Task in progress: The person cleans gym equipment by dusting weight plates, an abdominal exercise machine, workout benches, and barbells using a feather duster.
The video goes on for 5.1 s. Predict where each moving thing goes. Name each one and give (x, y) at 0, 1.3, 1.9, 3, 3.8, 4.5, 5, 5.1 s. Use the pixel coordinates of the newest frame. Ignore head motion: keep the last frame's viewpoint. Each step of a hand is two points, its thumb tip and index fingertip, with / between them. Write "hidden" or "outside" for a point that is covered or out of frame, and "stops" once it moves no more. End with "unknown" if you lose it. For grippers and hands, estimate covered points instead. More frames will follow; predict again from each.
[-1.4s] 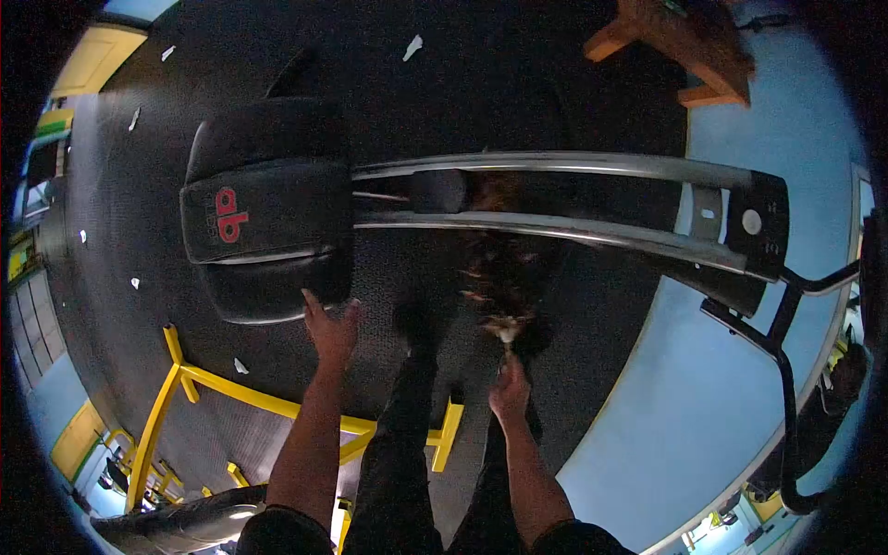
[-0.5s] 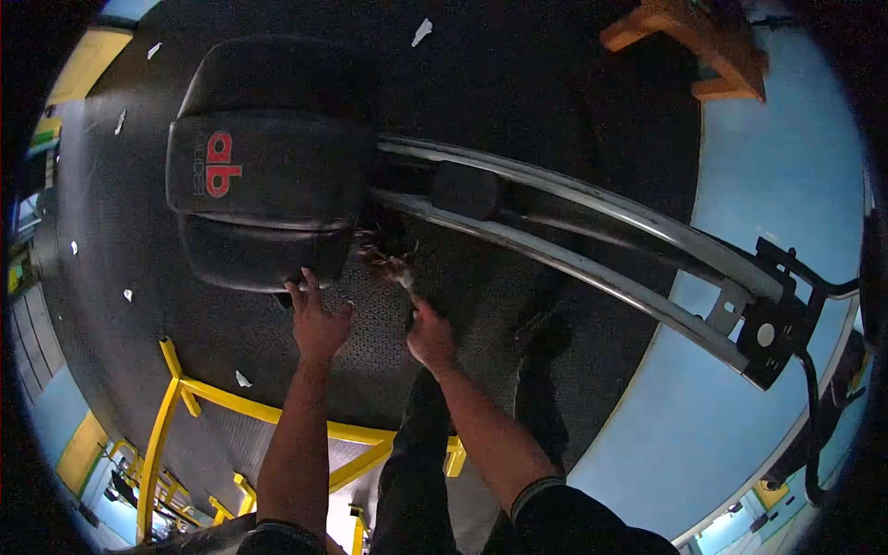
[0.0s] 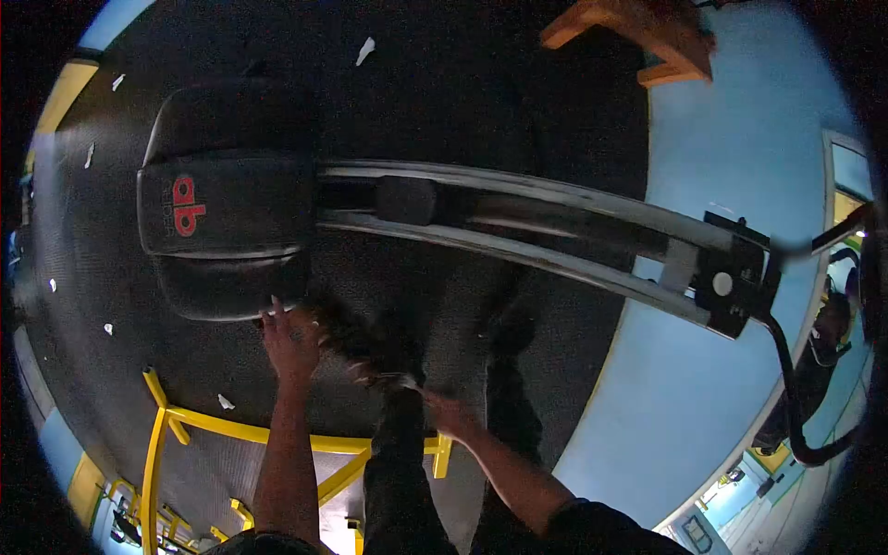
brown feather duster: (361, 350) (744, 381) (771, 439) hidden (824, 408) hidden (853, 322) (856, 297)
left hand: (316, 329)/(277, 299) (631, 418)/(601, 382) (712, 456)/(693, 420) (690, 518)/(668, 465) (660, 505)/(623, 434) (769, 486)/(752, 441) (735, 528)/(706, 478) (723, 532)/(693, 485)
right hand: (434, 410)/(424, 390) (697, 456)/(685, 450) (706, 537)/(697, 538) outside (732, 492)/(719, 500) (811, 473)/(806, 478) (801, 397)/(792, 404) (793, 396)/(784, 400)

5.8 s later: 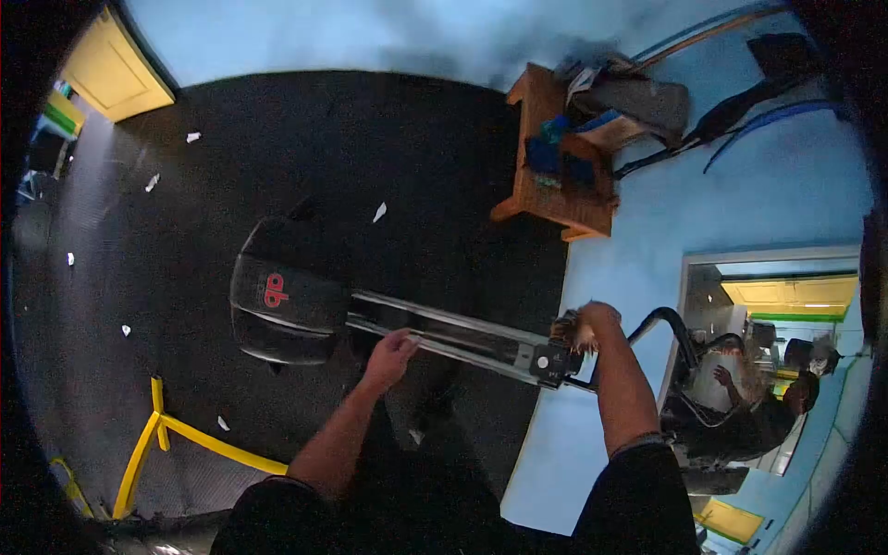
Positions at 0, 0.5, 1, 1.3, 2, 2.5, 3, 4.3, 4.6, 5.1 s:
brown feather duster: (565, 330) (460, 297) (362, 289) (346, 318) (383, 342) (391, 341) (366, 356) (353, 396) (287, 388) (254, 387)
left hand: (412, 339)/(408, 331) (342, 341)/(338, 340) (334, 367)/(328, 368) (317, 393)/(313, 394) (286, 399)/(287, 396) (302, 403)/(300, 396) (309, 417)/(307, 412) (300, 418)/(298, 415) (279, 413)/(282, 414) (252, 423)/(260, 424)
right hand: (589, 335)/(590, 332) (497, 296)/(498, 298) (405, 345)/(404, 340) (380, 385)/(384, 381) (357, 408)/(364, 402) (380, 418)/(386, 411) (389, 423)/(392, 416) (388, 469)/(393, 465) (329, 429)/(334, 425) (282, 422)/(291, 420)

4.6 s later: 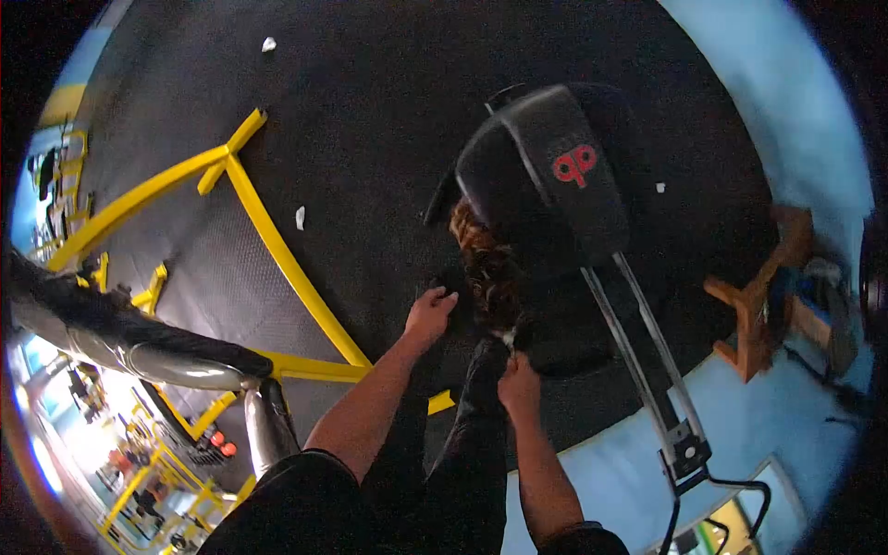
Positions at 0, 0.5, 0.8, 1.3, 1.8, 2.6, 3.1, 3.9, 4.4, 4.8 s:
brown feather duster: (488, 275) (447, 236) (488, 109) (473, 78) (471, 53) (538, 55) (548, 82) (450, 95) (303, 75) (102, 150)
left hand: (454, 297)/(442, 294) (398, 276)/(396, 280) (387, 233)/(386, 238) (375, 148)/(379, 159) (364, 50)/(366, 64) outside (558, 0)/(545, 5) (532, 10)/(529, 16) (411, 10)/(419, 18) (176, 126)/(196, 138)
right hand: (508, 369)/(510, 366) (467, 323)/(473, 323) (510, 188)/(515, 188) (448, 133)/(445, 137) (427, 82)/(418, 84) (499, 36)/(490, 39) (525, 48)/(517, 54) (411, 43)/(411, 44) (270, 15)/(273, 17) (137, 69)/(150, 64)

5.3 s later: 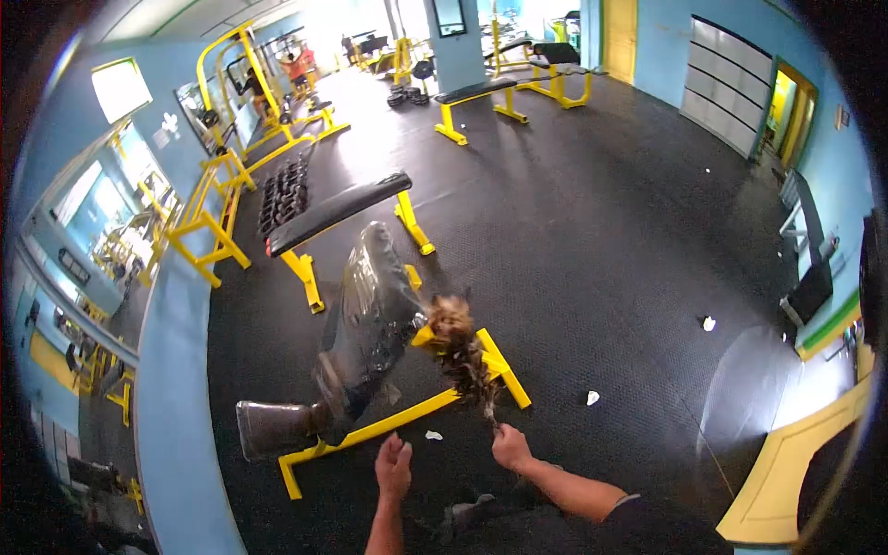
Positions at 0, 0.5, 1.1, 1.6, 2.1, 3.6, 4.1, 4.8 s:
brown feather duster: (465, 358) (469, 361) (482, 345) (449, 396) (420, 433) (397, 437) (495, 416) (424, 286)
left hand: (406, 446)/(399, 436) (426, 349)/(392, 323) (420, 355)/(391, 323) (419, 358)/(385, 326) (389, 385)/(347, 382) (350, 398)/(334, 393) (402, 375)/(342, 363) (418, 295)/(388, 274)
right hand: (495, 434)/(497, 432) (547, 442)/(544, 438) (584, 387)/(579, 380) (527, 441)/(521, 446) (476, 475)/(474, 483) (425, 485)/(422, 490) (569, 430)/(570, 436) (495, 278)/(499, 285)

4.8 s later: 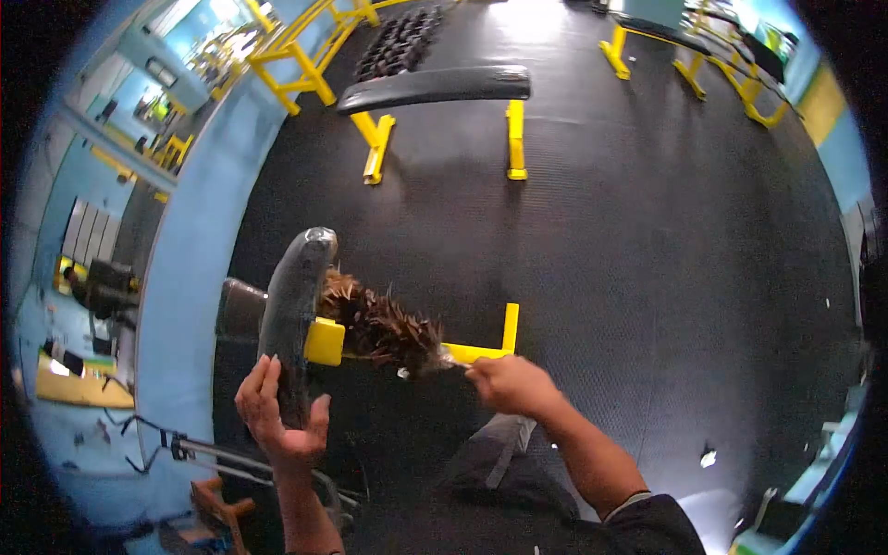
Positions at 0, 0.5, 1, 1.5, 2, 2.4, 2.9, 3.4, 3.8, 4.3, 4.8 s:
brown feather duster: (384, 330) (412, 256) (413, 244) (362, 257) (338, 276) (346, 290) (434, 296) (485, 291) (456, 302) (368, 297) (433, 334)
left hand: (313, 402)/(275, 367) (351, 292)/(308, 249) (364, 229)/(314, 214) (344, 233)/(319, 222) (326, 250)/(301, 249) (330, 254)/(297, 245) (326, 246)/(304, 243) (502, 270)/(476, 282) (550, 324)/(536, 344) (521, 280)/(513, 299) (480, 270)/(480, 290)
right hand: (481, 380)/(488, 382) (533, 255)/(538, 265) (510, 216)/(516, 228) (426, 262)/(429, 271) (380, 281)/(383, 285) (397, 291)/(404, 295) (518, 239)/(515, 246) (545, 252)/(546, 252) (527, 192)/(521, 194) (458, 222)/(453, 223) (478, 253)/(475, 253)

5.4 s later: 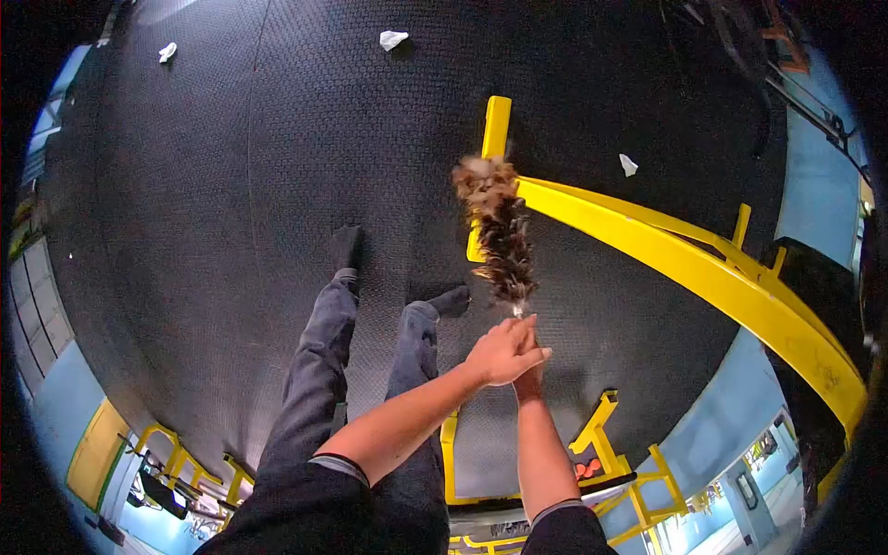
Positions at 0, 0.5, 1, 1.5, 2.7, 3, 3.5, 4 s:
brown feather duster: (499, 236) (475, 265) (540, 265) (449, 228) (566, 206) (483, 150) (450, 79) (479, 360)
left hand: (545, 355)/(530, 319) (479, 332)/(469, 295) (466, 307)/(471, 268) (353, 257)/(358, 238) (474, 179)/(470, 173) (380, 116)/(396, 114) (342, 21)/(326, 31) (409, 14)/(394, 10)
right hand: (509, 341)/(517, 333) (473, 362)/(474, 366) (416, 295)/(408, 291) (368, 262)/(361, 264) (460, 225)/(447, 215) (383, 155)/(384, 161) (358, 147)/(329, 164) (301, 371)/(296, 358)

